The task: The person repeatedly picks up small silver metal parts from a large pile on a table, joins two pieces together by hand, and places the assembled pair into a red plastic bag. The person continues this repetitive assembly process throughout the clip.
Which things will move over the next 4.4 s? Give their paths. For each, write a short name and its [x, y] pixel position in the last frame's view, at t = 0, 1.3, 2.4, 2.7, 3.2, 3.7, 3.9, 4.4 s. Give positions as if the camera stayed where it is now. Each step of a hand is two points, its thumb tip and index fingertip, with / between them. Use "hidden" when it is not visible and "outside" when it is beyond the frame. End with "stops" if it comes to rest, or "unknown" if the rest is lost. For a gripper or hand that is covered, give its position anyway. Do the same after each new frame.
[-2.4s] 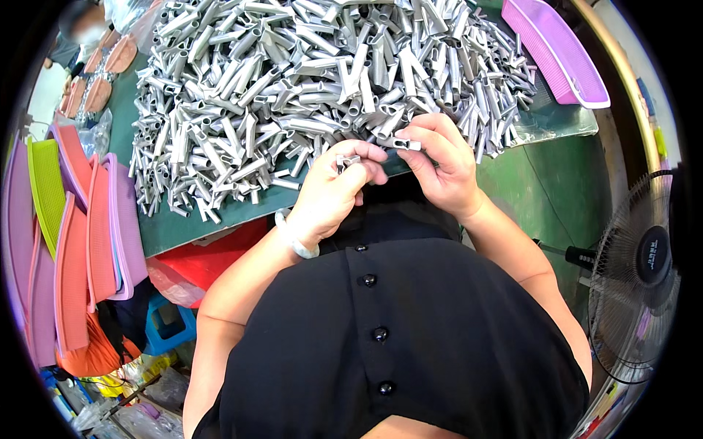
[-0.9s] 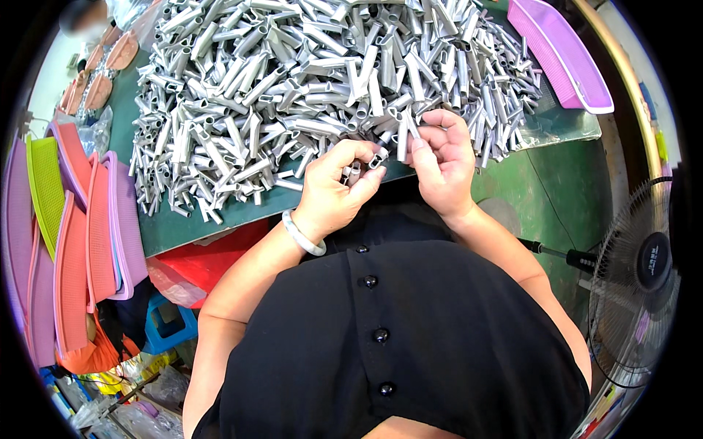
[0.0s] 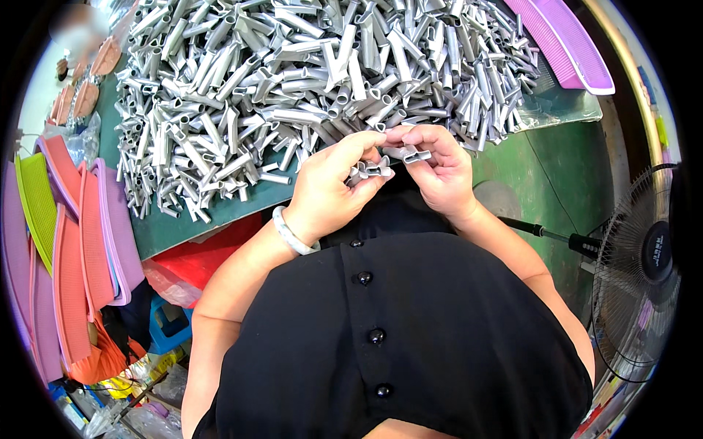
red plastic bag: [196, 263] [196, 263] [224, 270] [204, 278] [207, 270] [200, 250] [207, 243] [222, 259]
bunch of silver metal parts: [371, 170] [236, 225] hidden hidden hidden hidden hidden hidden
left hand: [383, 176]/[381, 137] [247, 227]/[235, 220] [205, 250]/[200, 250] [215, 221]/[207, 209] [200, 213]/[191, 211] [185, 244]/[181, 248] [182, 223]/[178, 219] [305, 212]/[293, 221]
right hand: [408, 158]/[406, 139] [408, 138]/[419, 106] [397, 143]/[391, 105] [397, 139]/[395, 107] [380, 141]/[374, 113] [384, 145]/[375, 123] stops

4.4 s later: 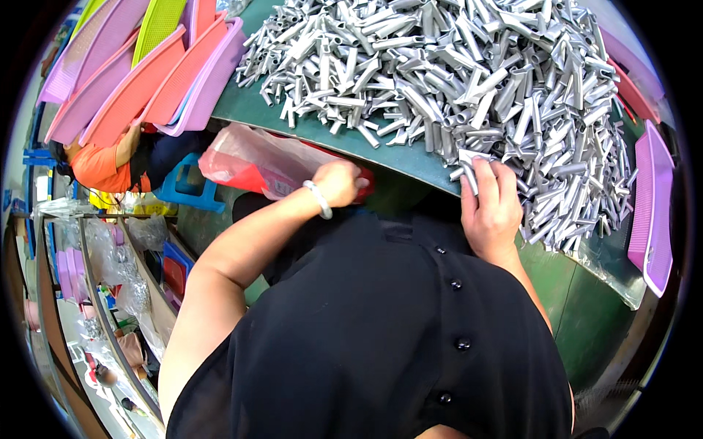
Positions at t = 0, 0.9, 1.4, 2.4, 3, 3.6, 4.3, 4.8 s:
red plastic bag: [275, 165] [288, 165] [294, 173] [247, 150] stops
bunch of silver metal parts: [466, 167] [479, 174] [483, 183] [317, 159] [301, 155] [284, 159] [289, 153] [288, 163]
left hand: [365, 183]/[350, 183] [357, 161]/[358, 167] [290, 211]/[281, 213] [338, 181]/[344, 119] [321, 174]/[322, 148] [306, 172]/[303, 155] [290, 152]/[294, 145] [310, 176]/[312, 141]
right hand: [467, 180]/[475, 158] [485, 179]/[497, 162] [496, 192]/[509, 170] [342, 175]/[343, 147] [334, 159]/[327, 142] [329, 161]/[322, 134] [317, 168]/[315, 146] [337, 172]/[312, 156]

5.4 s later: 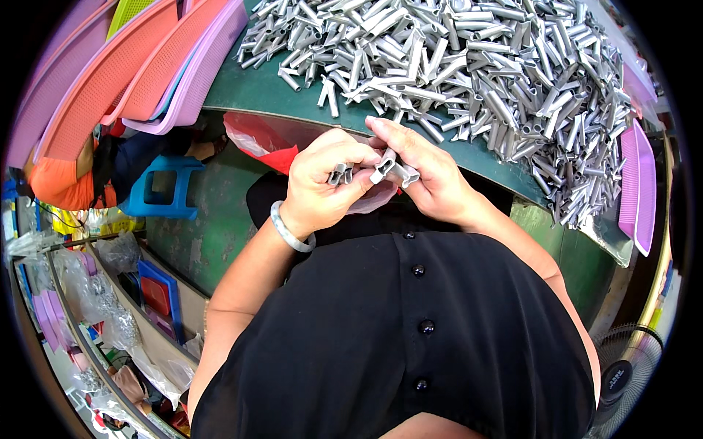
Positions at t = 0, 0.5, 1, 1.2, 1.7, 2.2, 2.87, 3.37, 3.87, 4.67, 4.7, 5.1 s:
bunch of silver metal parts: [376, 170] [371, 163] [356, 169] [362, 177] [341, 155] [332, 168] hidden hidden hidden hidden hidden hidden
bunch of silver metal parts: hidden hidden hidden hidden hidden hidden hidden hidden [430, 138] [428, 149] [430, 152] [435, 154]
left hand: [374, 176]/[374, 161] [367, 170]/[364, 157] [368, 176]/[373, 148] [381, 184]/[384, 156] [330, 124]/[346, 137] [321, 146]/[332, 154] [394, 145]/[399, 149] [398, 128]/[408, 137] [408, 137]/[409, 132] [432, 160]/[434, 144] stops
right hand: [392, 170]/[374, 126] [385, 174]/[377, 123] [387, 168]/[370, 127] [384, 173]/[367, 135] [403, 172]/[393, 124] [440, 165]/[433, 140] [438, 148]/[445, 135] [433, 146]/[443, 144] [450, 153]/[455, 151] [471, 149]/[481, 129] [472, 148]/[482, 129] [479, 148]/[488, 129]

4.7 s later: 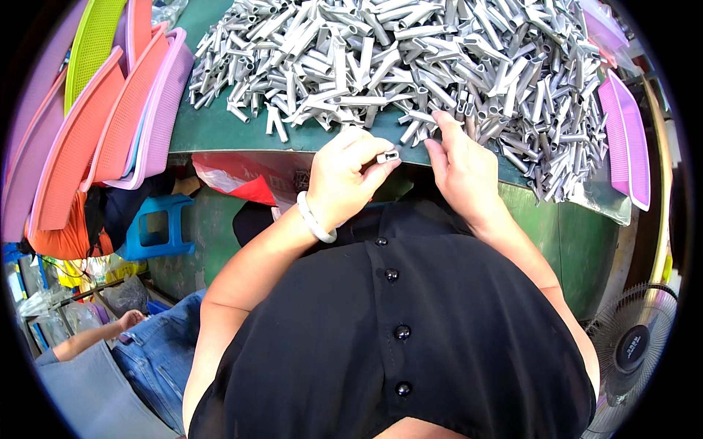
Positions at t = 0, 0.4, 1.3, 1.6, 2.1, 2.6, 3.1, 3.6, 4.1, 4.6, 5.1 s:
bunch of silver metal parts: [387, 156] [391, 158] [390, 154] [382, 154] [363, 156] [370, 156] [394, 158] [400, 152] [384, 152] [397, 148] [374, 148]
left hand: [389, 164]/[389, 149] [391, 160]/[388, 150] [402, 156]/[402, 140] [389, 159]/[389, 143] [365, 141]/[368, 144] [394, 149]/[392, 135] [405, 156]/[401, 148] [402, 153]/[397, 144] [398, 157]/[392, 143] [404, 158]/[411, 138] [391, 160]/[393, 140]
right hand: [433, 141]/[438, 119] [441, 140]/[445, 118] [428, 153]/[427, 126] [410, 154]/[406, 130] [400, 147]/[418, 144] [428, 148]/[425, 150] [415, 154]/[422, 137] [414, 150]/[427, 144] [436, 156]/[437, 143] [438, 140]/[426, 117] [420, 146]/[400, 121]

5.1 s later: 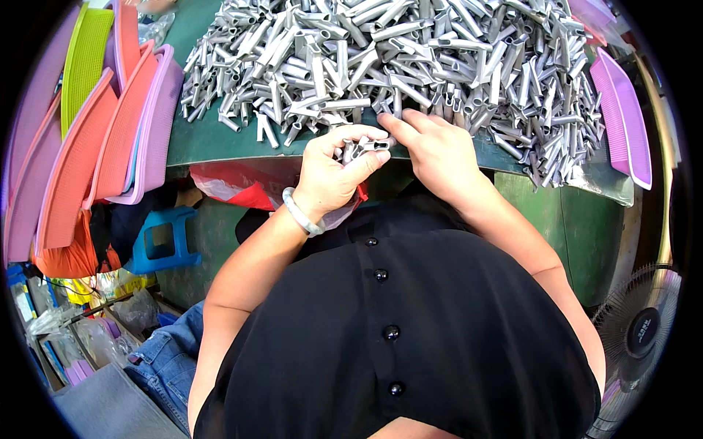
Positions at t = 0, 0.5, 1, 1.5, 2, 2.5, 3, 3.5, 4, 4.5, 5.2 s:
bunch of silver metal parts: [362, 147] [364, 155] [365, 152] [377, 157] [335, 172] [298, 193] hidden hidden hidden hidden hidden
bunch of silver metal parts: hidden hidden hidden hidden hidden hidden hidden [386, 148] [372, 166] [342, 173] [375, 173]
left hand: [381, 157]/[380, 137] [381, 158]/[377, 140] [380, 158]/[377, 142] [382, 164]/[383, 141] [328, 144]/[346, 153] [288, 175]/[306, 180] [307, 179]/[310, 177] [381, 169]/[384, 138] [364, 165]/[370, 148] [384, 180]/[372, 137] [390, 165]/[379, 154]
right hand: [409, 141]/[387, 118] [406, 146]/[400, 125] [400, 156]/[407, 140] [398, 161]/[391, 119] [397, 143]/[393, 111] [411, 139]/[402, 122] [417, 139]/[407, 116] [406, 160]/[395, 140] [400, 152]/[391, 131] [404, 163]/[401, 155] [407, 138]/[397, 119]

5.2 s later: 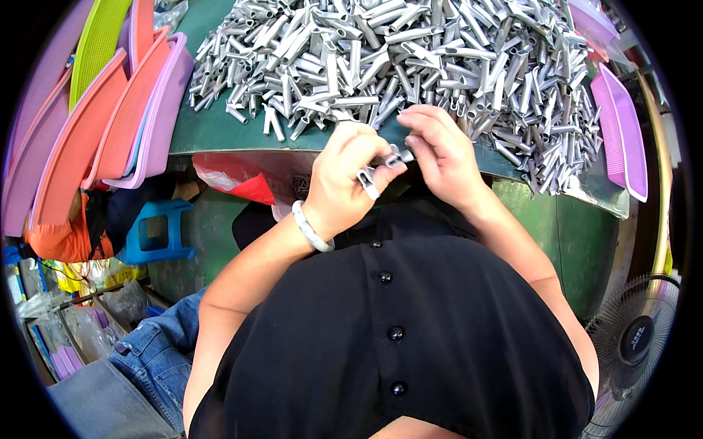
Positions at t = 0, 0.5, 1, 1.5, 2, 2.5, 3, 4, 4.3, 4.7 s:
bunch of silver metal parts: [379, 170] [349, 154] [368, 153] [347, 160] [319, 167] [303, 182] hidden hidden hidden hidden
silver metal tube: hidden hidden hidden hidden hidden hidden [388, 137] [349, 142] [355, 153] [365, 149]
left hand: [394, 164]/[384, 151] [368, 154]/[363, 132] [391, 157]/[385, 130] [334, 136]/[357, 148] [308, 145]/[319, 155] [293, 170]/[304, 171] [377, 164]/[369, 131] [372, 144]/[360, 113] [384, 161]/[384, 136] [392, 145]/[385, 122]
right hand: [412, 139]/[403, 120] [398, 133]/[388, 114] [398, 154]/[391, 138] [407, 139]/[386, 113] [400, 130]/[390, 113] [402, 135]/[395, 124] [402, 140]/[390, 107] [412, 107]/[408, 86] [412, 107]/[409, 85] [418, 130]/[400, 89]

